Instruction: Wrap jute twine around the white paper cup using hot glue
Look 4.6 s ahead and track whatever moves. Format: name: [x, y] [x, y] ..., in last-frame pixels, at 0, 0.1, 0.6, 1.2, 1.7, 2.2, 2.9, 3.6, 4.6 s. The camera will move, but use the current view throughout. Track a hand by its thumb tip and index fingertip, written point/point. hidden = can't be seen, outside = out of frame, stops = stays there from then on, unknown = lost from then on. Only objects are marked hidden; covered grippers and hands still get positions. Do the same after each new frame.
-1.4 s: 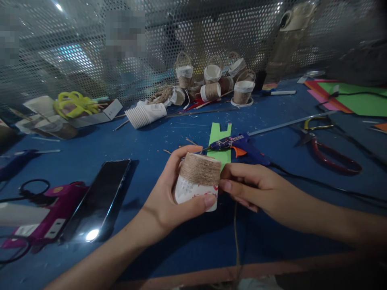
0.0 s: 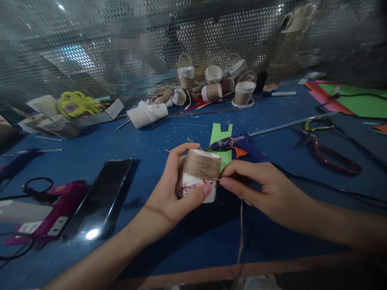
white paper cup partly wrapped in twine: [200, 176] [201, 176] [203, 175] [185, 169] [205, 194] [206, 195] [196, 179] [189, 169] [186, 166]
strand of jute twine: [242, 226] [243, 225] [243, 225] [203, 223] [193, 233] [193, 234] [184, 229] [183, 225] [181, 224]
blue hot glue gun with orange trigger: [240, 146] [240, 146] [240, 146] [240, 146] [237, 142] [238, 137] [243, 119] [248, 112] [262, 148]
left hand: [216, 182]/[198, 148] [217, 183]/[198, 149] [220, 185]/[205, 150] [203, 163]/[184, 149] [209, 175]/[211, 168] [214, 174]/[213, 172] [190, 153]/[201, 158] [187, 149]/[191, 151] [184, 149]/[182, 143]
right hand: [219, 181]/[224, 193] [221, 183]/[224, 194] [221, 178]/[227, 189] [232, 160]/[238, 166] [244, 152]/[252, 150] [245, 141]/[251, 145] [247, 124]/[246, 137] [243, 135]/[243, 138] [245, 163]/[253, 159]

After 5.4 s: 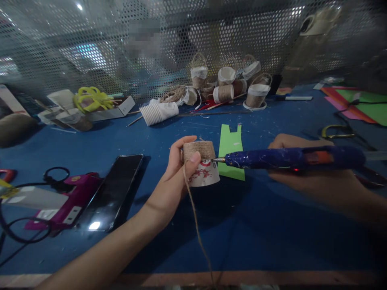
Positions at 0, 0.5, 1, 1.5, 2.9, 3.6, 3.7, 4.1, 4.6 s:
strand of jute twine: [197, 224] [197, 225] [196, 225] [194, 225] [174, 226] [171, 227] [169, 227] stops
blue hot glue gun with orange trigger: [293, 159] [293, 163] [295, 162] [297, 164] [304, 162] [305, 166] stops
left hand: [204, 149]/[194, 140] [207, 151]/[196, 141] [205, 150]/[192, 138] [202, 151]/[192, 139] [189, 149]/[193, 137] [187, 148]/[196, 138] [186, 147]/[194, 136] stops
right hand: [261, 165]/[278, 171] [259, 170]/[276, 174] [258, 168]/[277, 170] [260, 169]/[275, 172] [267, 166]/[283, 172] stops

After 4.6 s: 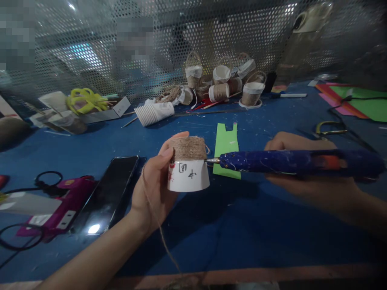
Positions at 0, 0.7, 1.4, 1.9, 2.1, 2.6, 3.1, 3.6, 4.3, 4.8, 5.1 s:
white paper cup partly wrapped in twine: [189, 164] [187, 164] [186, 164] [181, 157] [185, 158] [193, 163] [199, 162] [202, 166] [205, 172] [207, 173] [208, 174]
strand of jute twine: [161, 230] [157, 230] [153, 230] [150, 228] [150, 229] [180, 226] [200, 228] [245, 228] [249, 226] [251, 227] [252, 228]
blue hot glue gun with orange trigger: [298, 163] [299, 163] [297, 162] [290, 144] [265, 127] [251, 134] [245, 144] stops
left hand: [178, 146]/[187, 135] [175, 144]/[188, 137] [173, 146]/[185, 134] [166, 140]/[180, 133] [175, 140]/[183, 131] [209, 165]/[189, 134] [209, 177]/[199, 136] [212, 182]/[201, 140] [227, 187]/[202, 150] [228, 192]/[201, 150] [228, 194]/[202, 150]
right hand: [261, 166]/[276, 171] [259, 165]/[275, 170] [256, 167]/[275, 172] [255, 156]/[269, 164] [243, 145]/[267, 166] [247, 140]/[267, 159] [230, 202]/[229, 208] [227, 211]/[228, 196] [227, 181]/[238, 196] stops

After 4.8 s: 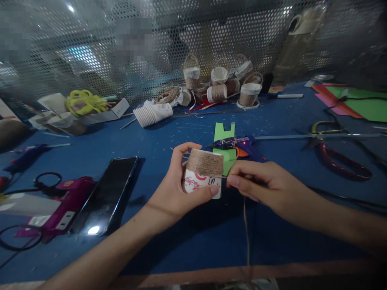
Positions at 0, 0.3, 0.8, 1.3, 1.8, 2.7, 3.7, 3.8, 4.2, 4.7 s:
white paper cup partly wrapped in twine: [203, 173] [204, 174] [206, 176] [207, 177] [207, 178] [207, 180] [208, 176] [208, 176] [208, 179] [207, 173]
left hand: [224, 191]/[198, 150] [224, 194]/[199, 151] [225, 197]/[201, 151] [228, 194]/[204, 153] [227, 195]/[205, 152] [227, 195]/[209, 152] [225, 185]/[205, 148] [224, 181]/[205, 148] [224, 186]/[209, 150] [214, 187]/[201, 139]
right hand: [225, 179]/[236, 196] [225, 178]/[235, 195] [226, 179]/[232, 194] [225, 180]/[230, 194] [224, 180]/[230, 195] [221, 183]/[228, 197] [222, 183]/[217, 179] [222, 183]/[217, 180] [218, 188]/[217, 181] [221, 187]/[216, 178]

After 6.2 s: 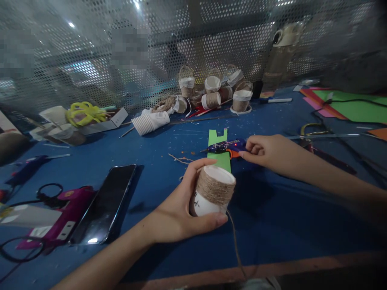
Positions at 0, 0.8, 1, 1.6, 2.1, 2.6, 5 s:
white paper cup partly wrapped in twine: [213, 192] [191, 172] [188, 172] [185, 174] [182, 166] [186, 173] [185, 170]
strand of jute twine: [235, 240] [220, 230] [217, 228] [223, 226] [221, 221] [196, 224] [175, 229]
blue hot glue gun with orange trigger: [235, 147] [240, 117] [243, 119] [249, 121] [249, 122] [257, 127] [264, 164]
left hand: [228, 222]/[217, 165] [214, 194]/[191, 153] [214, 190]/[188, 153] [207, 182]/[185, 152] [199, 171]/[183, 147] [187, 153]/[185, 156] [176, 150]/[178, 151]
right hand: [239, 154]/[249, 156] [241, 134]/[248, 133] [239, 135]/[243, 138] [236, 142]/[244, 140] [235, 142]/[243, 141] [236, 151]/[243, 149] [240, 179]/[259, 178]

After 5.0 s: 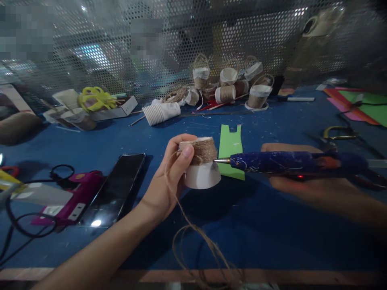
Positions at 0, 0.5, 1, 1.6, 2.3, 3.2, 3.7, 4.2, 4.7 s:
strand of jute twine: [189, 223] [187, 224] [185, 224] [184, 224] [180, 224] [172, 226] [172, 226] [174, 225] [165, 226]
blue hot glue gun with orange trigger: [295, 164] [296, 168] [296, 167] [296, 168] [297, 170] hidden hidden [300, 181] [301, 175]
left hand: [194, 141]/[193, 142] [197, 144]/[194, 142] [195, 146]/[191, 141] [196, 145]/[190, 140] [194, 144]/[193, 137] [187, 141]/[196, 135] [186, 139]/[197, 135] [193, 145]/[195, 136] [185, 137]/[196, 134]
right hand: [260, 178]/[285, 179] [258, 178]/[281, 181] [266, 172]/[284, 181] unknown

